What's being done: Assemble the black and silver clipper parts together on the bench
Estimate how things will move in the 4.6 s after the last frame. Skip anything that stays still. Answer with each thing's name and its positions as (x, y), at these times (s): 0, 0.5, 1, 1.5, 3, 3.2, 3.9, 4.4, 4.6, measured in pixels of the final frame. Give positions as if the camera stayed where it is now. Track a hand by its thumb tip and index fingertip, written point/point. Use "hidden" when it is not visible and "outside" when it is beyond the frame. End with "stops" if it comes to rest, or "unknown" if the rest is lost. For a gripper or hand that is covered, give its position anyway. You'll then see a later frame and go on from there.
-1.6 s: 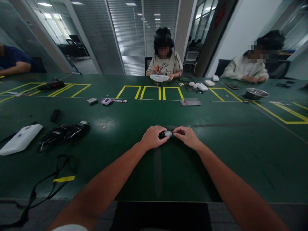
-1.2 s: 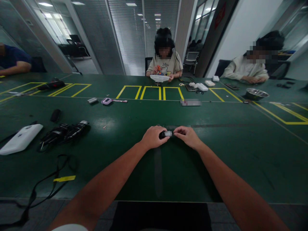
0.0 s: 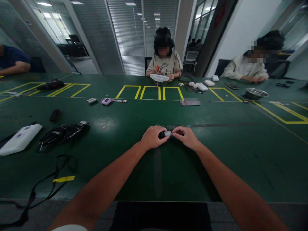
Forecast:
black and silver hair clipper: (165, 134) (165, 134) (164, 134) (164, 134) (138, 127) (108, 123) (98, 127) (97, 126) (94, 126)
left hand: (169, 137)/(167, 132) (169, 137)/(167, 132) (169, 137)/(167, 132) (168, 137)/(166, 132) (140, 128)/(140, 126) (114, 123)/(111, 121) (98, 121)/(90, 122) stops

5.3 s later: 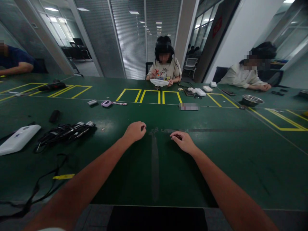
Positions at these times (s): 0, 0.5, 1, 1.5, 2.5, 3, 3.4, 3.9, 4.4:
left hand: (145, 128)/(145, 128) (149, 132)/(149, 134) (149, 131)/(149, 135) (150, 131)/(149, 135) (150, 131)/(149, 135) (150, 133)/(149, 135) (141, 133)/(140, 128) (90, 133)/(79, 127) (91, 130)/(80, 127)

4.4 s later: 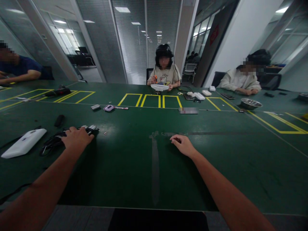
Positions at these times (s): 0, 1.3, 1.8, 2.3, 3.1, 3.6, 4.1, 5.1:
black and silver hair clipper: (90, 131) (157, 129) (155, 134) (156, 133) (158, 133) stops
left hand: (95, 133)/(84, 130) (156, 134)/(157, 126) (156, 138)/(157, 130) (156, 138)/(157, 130) (159, 138)/(160, 129) (159, 138)/(161, 129) stops
right hand: (173, 140)/(170, 140) (173, 139)/(170, 136) (166, 135)/(166, 128) (160, 136)/(160, 132) (161, 137)/(162, 131) (161, 137)/(162, 129) (159, 140)/(160, 131) (160, 137)/(161, 132)

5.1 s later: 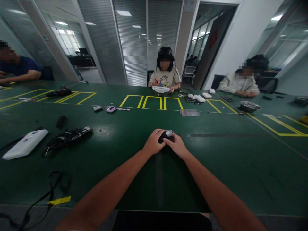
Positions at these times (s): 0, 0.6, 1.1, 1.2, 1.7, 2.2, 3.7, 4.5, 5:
black and silver hair clipper: (165, 135) (161, 133) (160, 135) (160, 135) (160, 135) (160, 137) (161, 140) (157, 139) (157, 139)
left hand: (165, 140)/(167, 131) (162, 136)/(163, 127) (163, 138)/(162, 129) (163, 138)/(162, 128) (162, 137)/(161, 129) (160, 140)/(161, 133) (162, 143)/(163, 136) (133, 126)/(130, 122) unknown
right hand: (164, 139)/(164, 134) (161, 134)/(161, 134) (164, 139)/(161, 135) (164, 139)/(161, 135) (165, 140)/(162, 137) (164, 140)/(168, 128) (174, 133)/(173, 130) stops

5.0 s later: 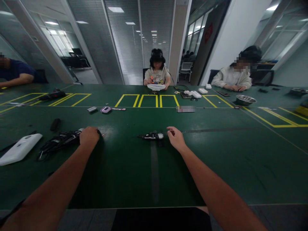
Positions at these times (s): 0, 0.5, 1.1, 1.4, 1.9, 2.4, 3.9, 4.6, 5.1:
black and silver hair clipper: (152, 137) (157, 137) (158, 138) (159, 138) (157, 138) stops
right hand: (169, 131)/(166, 128) (165, 133)/(161, 131) (160, 136)/(157, 136) (161, 136)/(159, 137) (163, 134)/(161, 135) (167, 131)/(166, 132) (163, 136)/(161, 136) stops

